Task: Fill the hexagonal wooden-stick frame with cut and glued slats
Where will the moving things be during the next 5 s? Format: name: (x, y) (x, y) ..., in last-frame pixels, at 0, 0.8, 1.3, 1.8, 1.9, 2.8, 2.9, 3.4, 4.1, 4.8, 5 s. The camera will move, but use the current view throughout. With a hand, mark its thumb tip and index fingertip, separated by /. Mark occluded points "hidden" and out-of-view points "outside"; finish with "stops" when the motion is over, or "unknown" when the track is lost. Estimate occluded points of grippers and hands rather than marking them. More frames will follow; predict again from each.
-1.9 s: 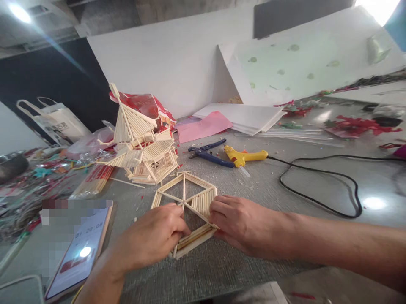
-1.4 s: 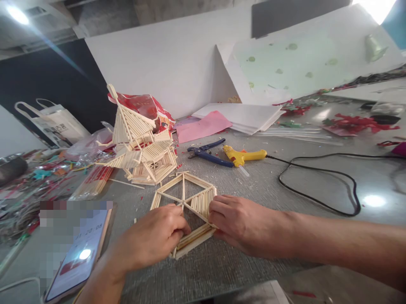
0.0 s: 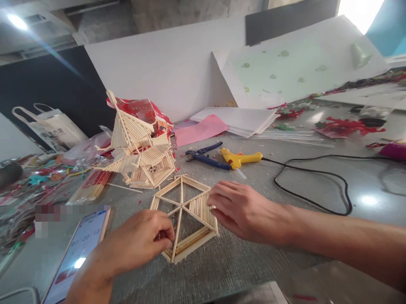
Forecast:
left hand: (165, 240)/(169, 248) (174, 212)/(178, 215) (192, 222)/(199, 223) (186, 211)/(194, 213) (180, 206)/(187, 205) (156, 193)/(161, 187) (156, 194)/(162, 188) (158, 193)/(165, 188) (156, 192)/(163, 188) (141, 186)/(143, 176) (142, 187)/(143, 175)
right hand: (215, 210)/(215, 213) (241, 148)/(235, 144) (229, 156)/(225, 156) (222, 173)/(216, 176) (224, 166)/(220, 169) (199, 227)/(209, 225) (200, 224)/(208, 224) (197, 209)/(207, 216) (195, 158)/(210, 172) (300, 61)/(303, 81) (286, 85)/(286, 92)

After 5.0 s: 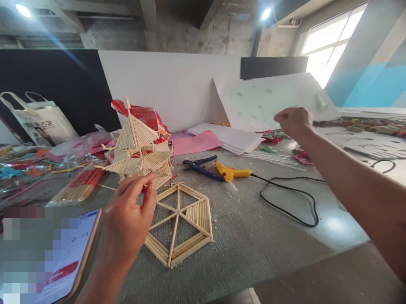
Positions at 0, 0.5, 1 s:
left hand: (153, 187)/(154, 176) (143, 184)/(146, 173) (129, 184)/(129, 170)
right hand: (272, 118)/(272, 123) (193, 155)/(188, 154) unknown

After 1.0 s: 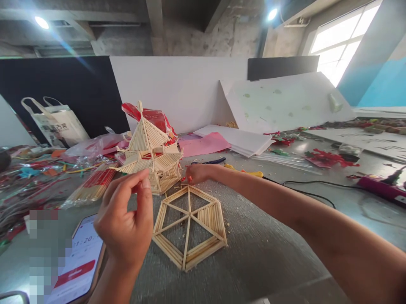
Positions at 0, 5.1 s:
left hand: (147, 187)/(147, 173) (109, 183)/(126, 188)

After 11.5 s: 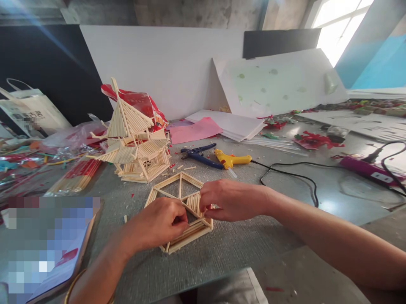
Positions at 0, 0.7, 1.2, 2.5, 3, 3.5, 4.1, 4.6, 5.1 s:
right hand: (209, 213)/(212, 219) (207, 211)/(208, 220) (207, 215)/(209, 223) (199, 192)/(205, 199) (198, 194)/(203, 201) (200, 199)/(204, 206) (210, 216)/(206, 218) (208, 216)/(209, 221) (204, 213)/(208, 219)

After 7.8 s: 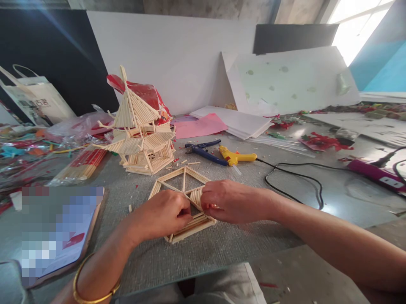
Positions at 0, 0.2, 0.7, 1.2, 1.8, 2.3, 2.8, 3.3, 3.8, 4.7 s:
long thin wooden stick: (195, 216) (194, 216) (198, 213) (204, 195) (204, 190) (179, 146) (169, 137) (168, 137) (178, 144) (185, 155)
blue-handled cutters: (204, 150) (204, 150) (204, 150) (204, 150) (204, 150) (204, 150) (204, 149) (202, 146) (212, 168) (200, 174)
left hand: (186, 215)/(185, 224) (186, 215)/(185, 224) (192, 212)/(196, 215) (202, 198)/(205, 200) (201, 193)/(202, 199) (162, 166)/(161, 169) (156, 161)/(155, 165) (157, 162)/(157, 165) (166, 165)/(167, 169) (172, 172)/(170, 170)
right hand: (210, 208)/(210, 214) (209, 209)/(210, 213) (208, 210)/(210, 214) (211, 195)/(214, 197) (208, 193)/(210, 195) (223, 144)/(222, 142) (206, 158)/(208, 149) (213, 153)/(213, 150) (225, 179)/(224, 177) (213, 187)/(214, 184)

